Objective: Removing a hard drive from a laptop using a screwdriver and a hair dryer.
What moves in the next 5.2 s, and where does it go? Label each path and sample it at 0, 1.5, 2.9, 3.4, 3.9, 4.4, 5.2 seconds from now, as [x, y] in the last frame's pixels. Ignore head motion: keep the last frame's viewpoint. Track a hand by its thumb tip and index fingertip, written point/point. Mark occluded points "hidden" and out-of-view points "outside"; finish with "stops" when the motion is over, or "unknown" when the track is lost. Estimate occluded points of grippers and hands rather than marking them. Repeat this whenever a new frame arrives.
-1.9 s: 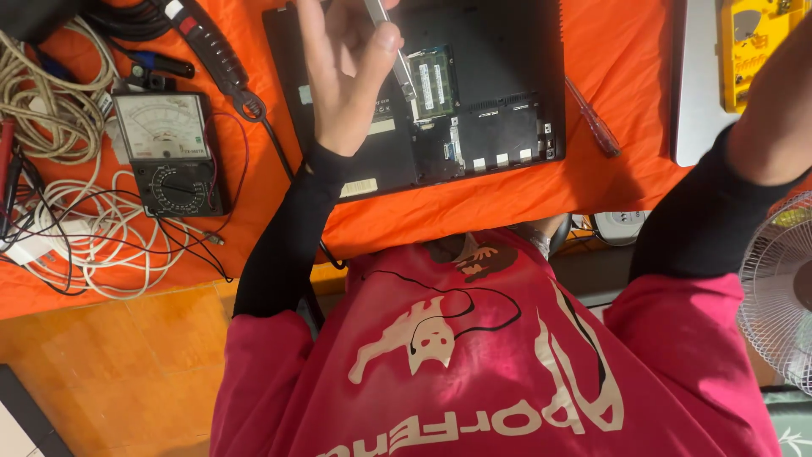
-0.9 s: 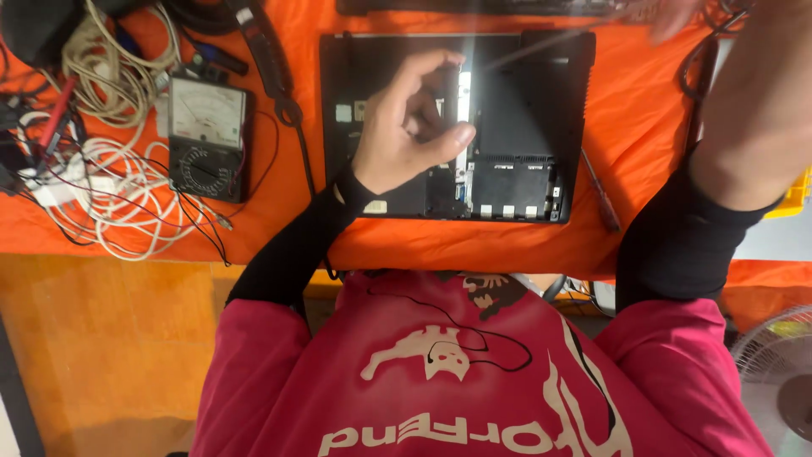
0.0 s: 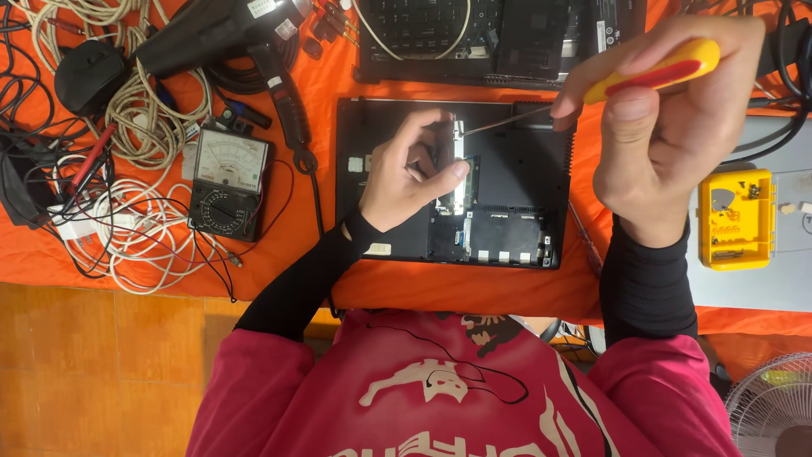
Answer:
yellow and red screwdriver: [596, 94] [525, 103] [494, 126] [511, 115] [506, 113] [515, 104] [514, 108]
right hand: [625, 101]/[650, 73] [536, 93]/[534, 73] [487, 138]/[505, 107] [493, 127]/[519, 64] [489, 125]/[513, 69] [498, 111]/[523, 49] [489, 120]/[515, 60]

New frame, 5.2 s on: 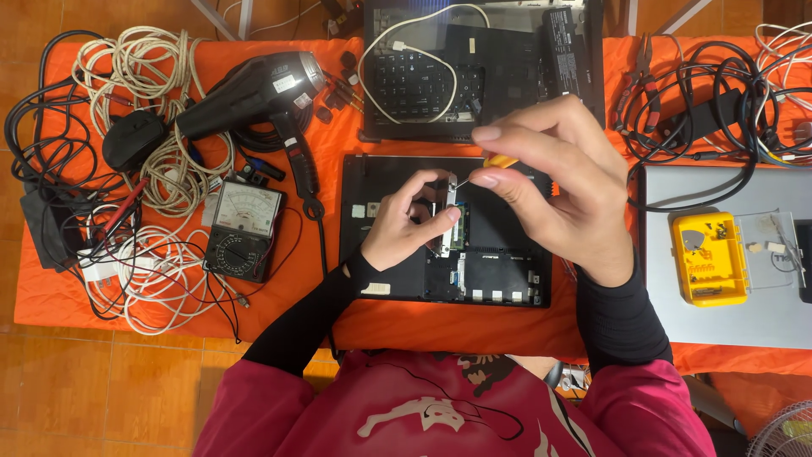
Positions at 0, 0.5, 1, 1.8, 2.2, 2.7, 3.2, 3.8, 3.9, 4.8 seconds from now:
yellow and red screwdriver: [491, 164] [493, 160] [497, 153] [498, 157] [500, 155] [504, 153] [501, 159] [500, 163] [497, 167] [484, 184]
right hand: [475, 174]/[488, 131] [482, 165]/[495, 126] [491, 155]/[498, 110] [487, 158]/[509, 114] [488, 160]/[513, 116] [500, 158]/[519, 117] [493, 168]/[509, 118] [491, 171]/[501, 127] [493, 173]/[494, 133] [477, 193]/[475, 149]

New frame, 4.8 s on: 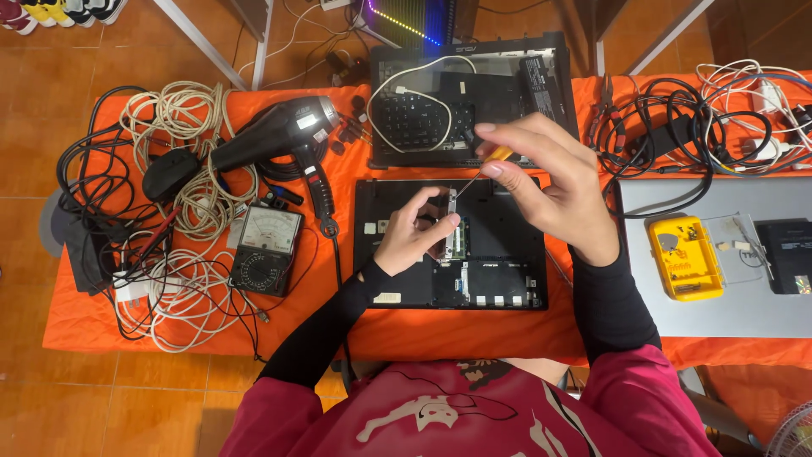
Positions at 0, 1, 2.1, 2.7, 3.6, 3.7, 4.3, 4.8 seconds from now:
yellow and red screwdriver: [491, 159] [483, 176] [490, 169] [493, 166] [493, 170] [491, 169] [494, 165] [494, 154]
right hand: [486, 168]/[483, 129] [475, 181]/[468, 146] [482, 176]/[477, 138] [486, 170]/[484, 129] [488, 175]/[486, 141] [488, 174]/[487, 141] [490, 172]/[497, 132] [488, 161]/[494, 121]

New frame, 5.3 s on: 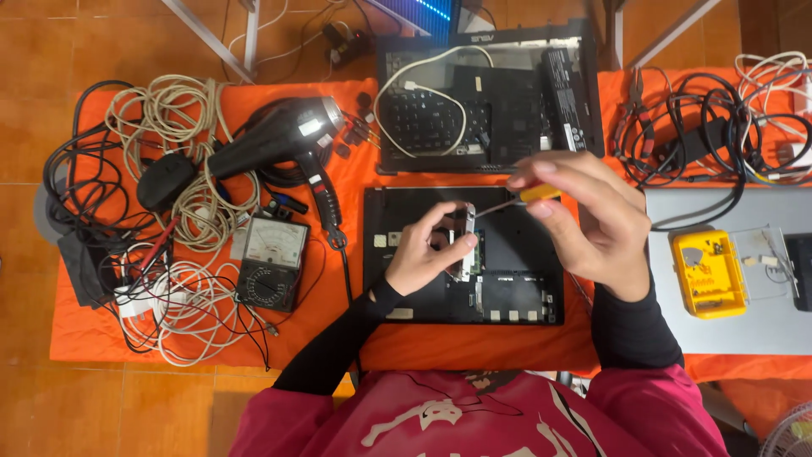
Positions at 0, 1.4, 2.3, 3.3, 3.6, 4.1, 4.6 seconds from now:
hard drive in metal caddy: [467, 235] [466, 223] [462, 218] stops
yellow and red screwdriver: [524, 197] [525, 178] [538, 168] [526, 169] [531, 164] [530, 166] [523, 165]
left hand: [472, 240]/[469, 208] [470, 230]/[466, 198] [466, 225]/[463, 193] stops
right hand: [525, 205]/[534, 166] [509, 193]/[531, 146] [544, 169]/[560, 120] [515, 177]/[526, 128] [522, 168]/[538, 113] [523, 167]/[538, 116] [536, 170]/[543, 128]

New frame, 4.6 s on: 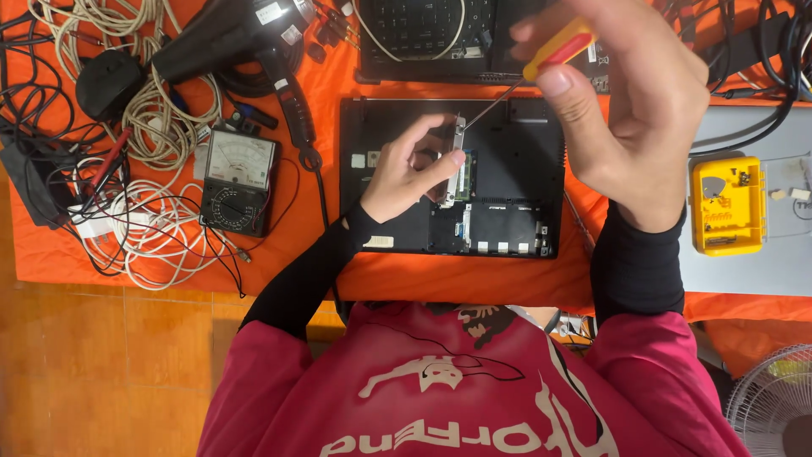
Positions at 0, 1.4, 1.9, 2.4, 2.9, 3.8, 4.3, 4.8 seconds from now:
yellow and red screwdriver: [532, 72] [544, 67] [546, 66] [536, 73] [539, 72] [561, 55] [577, 48] [568, 53]
right hand: [548, 81]/[564, 17] [570, 71]/[573, 38] [574, 63]/[578, 32] [543, 82]/[569, 29] [535, 72]/[566, 15] [602, 55]/[601, 30] [609, 40]/[614, 24] [620, 36]/[633, 12]

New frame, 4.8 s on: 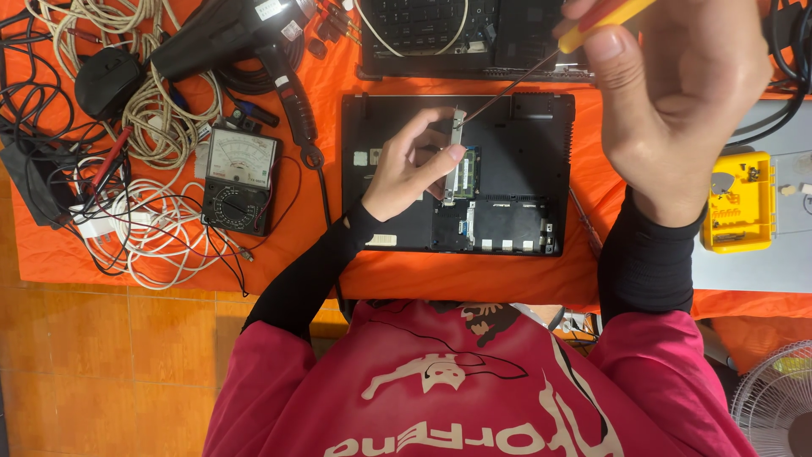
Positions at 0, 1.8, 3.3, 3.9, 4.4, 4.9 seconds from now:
hard drive in metal caddy: [454, 147] [445, 131] [447, 130] [445, 129] [441, 124] [434, 104]
yellow and red screwdriver: [568, 43] hidden outside outside outside outside
left hand: [459, 153]/[461, 118] [447, 124]/[451, 87] [448, 123]/[454, 85] [448, 122]/[451, 84] [446, 118]/[445, 79] [430, 108]/[422, 50]
right hand: [623, 24]/outside outside outside outside outside outside

